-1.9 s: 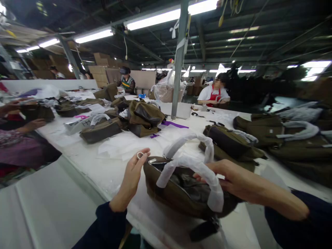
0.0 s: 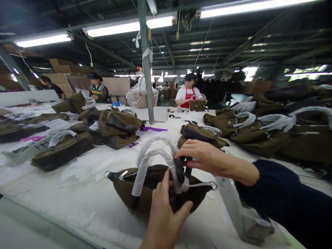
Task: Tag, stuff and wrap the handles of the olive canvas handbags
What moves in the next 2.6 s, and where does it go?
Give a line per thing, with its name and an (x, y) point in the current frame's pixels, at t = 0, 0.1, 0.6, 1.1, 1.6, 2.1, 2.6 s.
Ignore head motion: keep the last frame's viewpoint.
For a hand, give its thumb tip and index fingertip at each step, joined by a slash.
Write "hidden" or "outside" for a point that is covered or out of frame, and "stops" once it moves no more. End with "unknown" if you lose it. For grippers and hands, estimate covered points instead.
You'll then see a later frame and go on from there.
olive canvas handbag with wrapped handles: (158, 192) (157, 193) (154, 188) (151, 190) (155, 189) (159, 185) (154, 185)
coiled black shoulder strap: (181, 173) (184, 174) (173, 184) (153, 186) hidden hidden hidden
left hand: (182, 199)/(169, 170) (180, 193)/(171, 176) (186, 215)/(188, 218) (183, 208)/(191, 207) (170, 212)/(172, 200) unknown
right hand: (184, 164)/(177, 161) (186, 165)/(182, 163) (169, 172)/(174, 169) (158, 179)/(158, 180) (178, 171)/(171, 168) (209, 199)/(206, 194) (204, 212)/(199, 201)

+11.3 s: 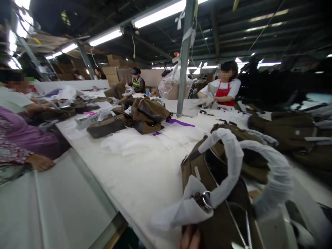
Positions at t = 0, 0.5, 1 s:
olive canvas handbag with wrapped handles: hidden (217, 194) (199, 197)

